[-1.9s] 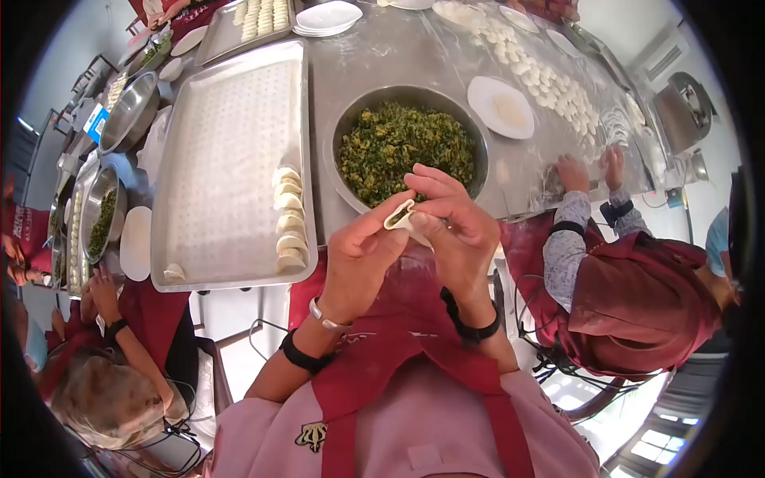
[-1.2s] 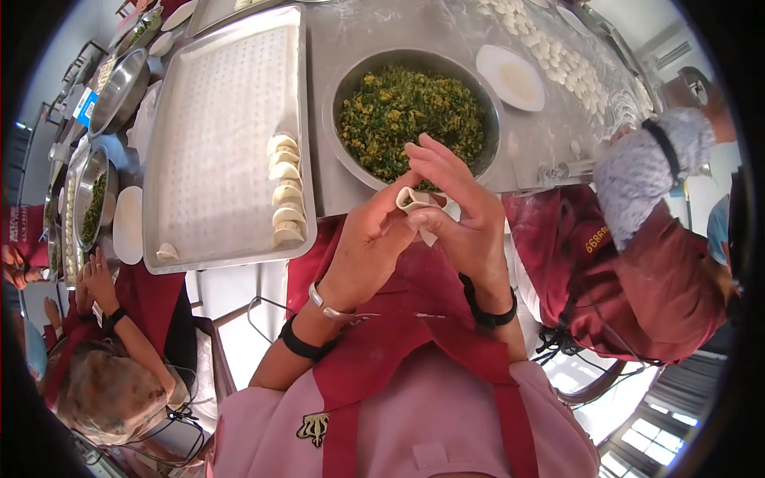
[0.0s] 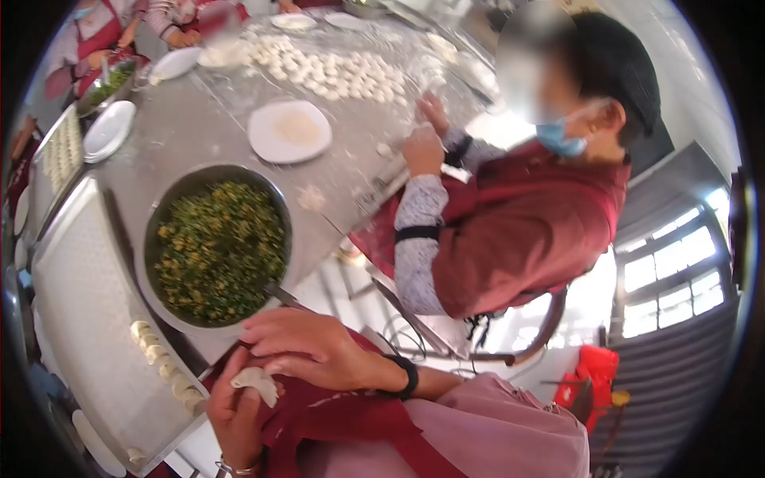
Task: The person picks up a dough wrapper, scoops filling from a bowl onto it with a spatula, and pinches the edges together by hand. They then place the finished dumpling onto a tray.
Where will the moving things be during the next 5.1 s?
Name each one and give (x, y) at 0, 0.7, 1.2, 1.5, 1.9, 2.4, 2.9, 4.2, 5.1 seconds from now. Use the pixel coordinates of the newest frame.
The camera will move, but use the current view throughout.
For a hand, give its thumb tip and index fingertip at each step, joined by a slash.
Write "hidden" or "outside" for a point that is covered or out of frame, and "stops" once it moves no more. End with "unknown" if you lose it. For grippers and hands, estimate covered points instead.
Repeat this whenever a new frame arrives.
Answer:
folded dumpling: (256, 382) (238, 400) (235, 402) (237, 405) (233, 402) (224, 381) (218, 360) (261, 379) (249, 351)
left hand: (253, 387)/(243, 351) (240, 400)/(234, 364) (232, 411)/(221, 376) (235, 412)/(225, 379) (229, 408)/(218, 376) (217, 390)/(205, 352) (221, 367)/(195, 329) (262, 371)/(243, 339) (262, 344)/(251, 320)
right hand: (272, 366)/(260, 349) (254, 390)/(234, 379) (254, 386)/(238, 376) (254, 369)/(241, 359) (259, 347)/(244, 340) (235, 361)/(218, 349) (228, 378)/(205, 334) (246, 383)/(239, 367) (254, 354)/(249, 341)

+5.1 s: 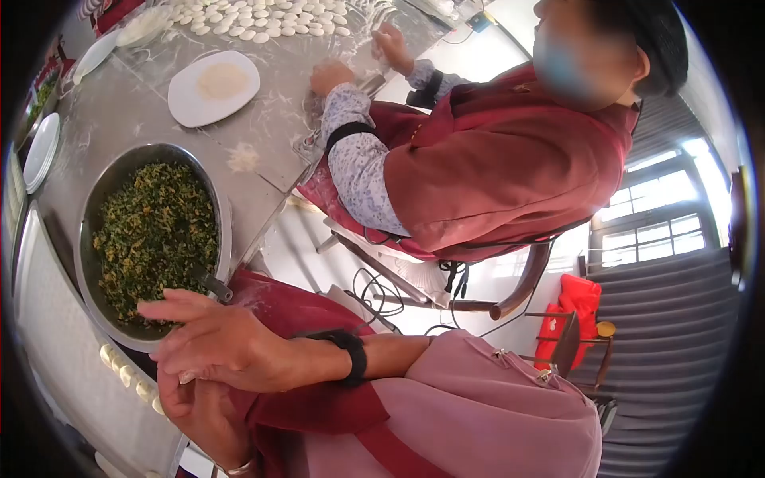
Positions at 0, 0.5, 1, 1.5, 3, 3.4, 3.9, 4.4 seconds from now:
folded dumpling: (188, 375) (182, 382) (192, 383) (185, 358) (209, 417) (204, 417) (179, 403) (187, 401)
left hand: (201, 360)/(184, 334) (158, 385)/(166, 341) (169, 383)/(163, 335) (177, 379)/(167, 322) (158, 397)/(199, 369) (157, 405)/(185, 356) (189, 410)/(161, 371) (192, 403)/(165, 366)
right hand: (192, 379)/(180, 368) (186, 396)/(159, 368) (186, 386)/(157, 353) (200, 373)/(164, 332) (211, 418)/(201, 410) (201, 415)/(194, 408) (177, 402)/(164, 397) (178, 400)/(166, 397)

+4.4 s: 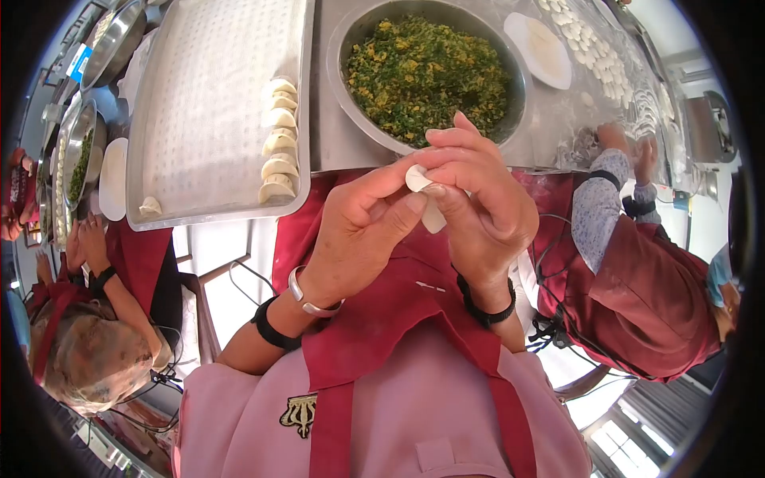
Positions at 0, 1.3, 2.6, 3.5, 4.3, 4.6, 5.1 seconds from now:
folded dumpling: (423, 192) (403, 196) (391, 186) (250, 183) (252, 191) (246, 193) (246, 193)
left hand: (419, 198)/(427, 150) (426, 211)/(424, 159) (367, 162)/(403, 143) (242, 190)/(250, 169) (238, 195)/(251, 178) (227, 178)/(224, 145) (260, 196)/(265, 176)
right hand: (423, 182)/(429, 167) (407, 211)/(412, 172) (385, 192)/(399, 124) (501, 178)/(491, 157) (521, 136)/(498, 138) (551, 100)/(549, 99) (537, 14)/(544, 22)

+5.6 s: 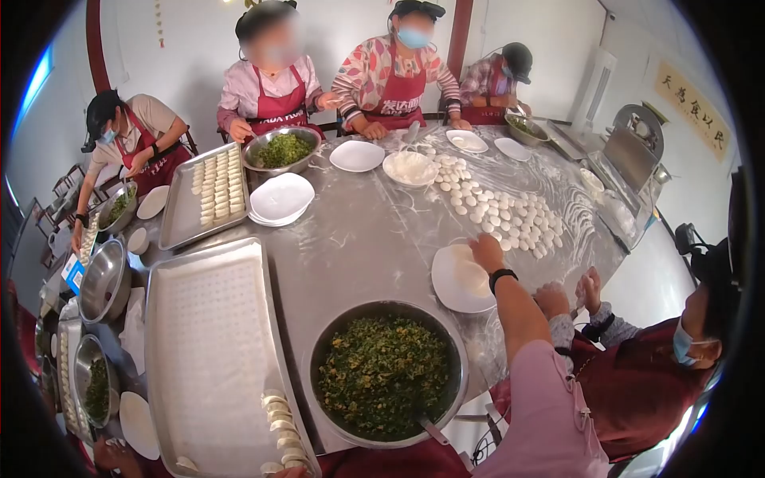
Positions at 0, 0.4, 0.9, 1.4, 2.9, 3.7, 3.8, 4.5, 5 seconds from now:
stack of dough wrappers: (472, 274) (467, 261) (470, 275) (465, 279) (464, 433) (342, 429) stops
steel bowl of green filling: (384, 373) (384, 373) (384, 373) (384, 373) (389, 359) (400, 358) stops
left hand: outside/(301, 470) (304, 474)/(306, 467) (295, 476)/(299, 468) outside/(305, 475) (360, 423)/(362, 412) outside/(447, 469) (480, 469)/(499, 454) (596, 368)/(600, 363) (572, 379)/(571, 348)
right hand: (468, 244)/(478, 242) (462, 232)/(465, 224) (470, 274)/(482, 261) (465, 283)/(479, 268) (464, 436)/(470, 419) (385, 416)/(380, 403) (397, 406)/(393, 396) (418, 391)/(414, 381) (411, 417)/(403, 409)

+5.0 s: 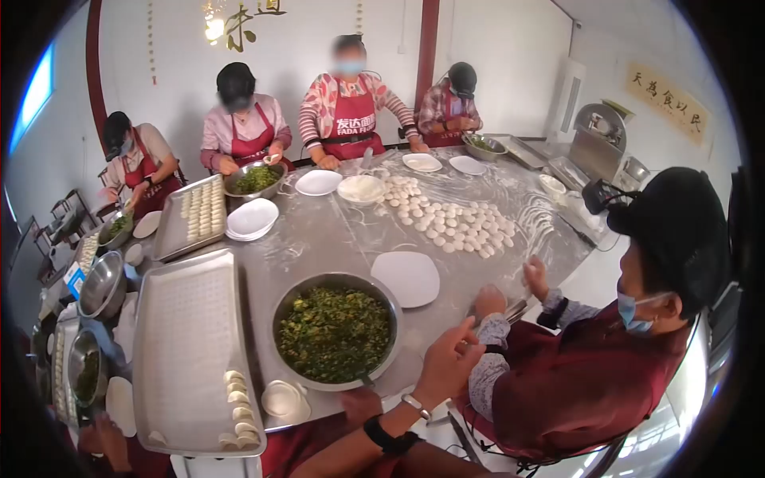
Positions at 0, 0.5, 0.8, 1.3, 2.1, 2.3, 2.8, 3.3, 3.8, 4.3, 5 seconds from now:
metal spatula: (366, 381) (366, 381) (366, 381) hidden hidden hidden (372, 406) (367, 407) (352, 408) (373, 367) (338, 366)
left hand: (482, 347)/(476, 316) (476, 360)/(480, 348) (452, 377)/(450, 377) (326, 437)/(328, 429) (268, 440)/(271, 433) (254, 423)/(255, 414) (277, 396)/(279, 390) (276, 401)/(277, 398) (265, 407)/(257, 407) (277, 414)/(287, 404) (273, 404)/(281, 395)
right hand: (350, 396)/(342, 387) (367, 407)/(361, 404) (361, 400)/(357, 395) (341, 405)/(336, 399) (353, 373)/(345, 384) (351, 378)/(349, 383) (361, 408)/(357, 417) (383, 408)/(384, 389) (362, 414)/(356, 409) (381, 364)/(381, 360) (345, 359)/(344, 358)

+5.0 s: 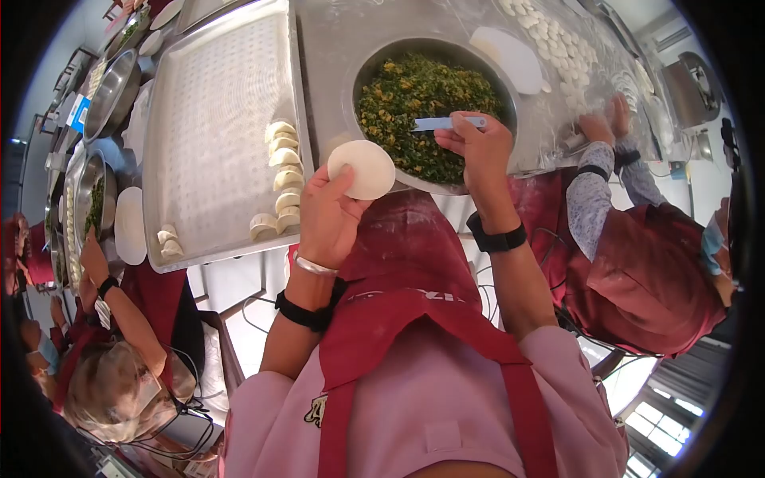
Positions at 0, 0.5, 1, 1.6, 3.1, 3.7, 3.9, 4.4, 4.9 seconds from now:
round dough wrapper: (361, 170) (354, 142) (393, 119) (392, 144) (401, 163) (405, 175) (401, 176) (406, 175) (434, 192)
metal spatula: (445, 123) (441, 116) (413, 131) (439, 144) (445, 154) (450, 167) (452, 170) (469, 171) hidden
left hand: (347, 165)/(359, 153) (334, 132)/(351, 120) (363, 88)/(390, 86) (361, 118)/(391, 117) (363, 136)/(403, 134) (370, 145)/(412, 146) (370, 147)/(409, 148) (373, 149)/(408, 146) (411, 174)/(438, 160)
right hand: (459, 114)/(454, 115) (480, 111)/(473, 111) (435, 168)/(432, 156) (483, 136)/(472, 134) (493, 146)/(482, 143) (493, 154)/(483, 149) (496, 154)/(485, 151) (477, 174)/(482, 162) (443, 208)/(448, 197)

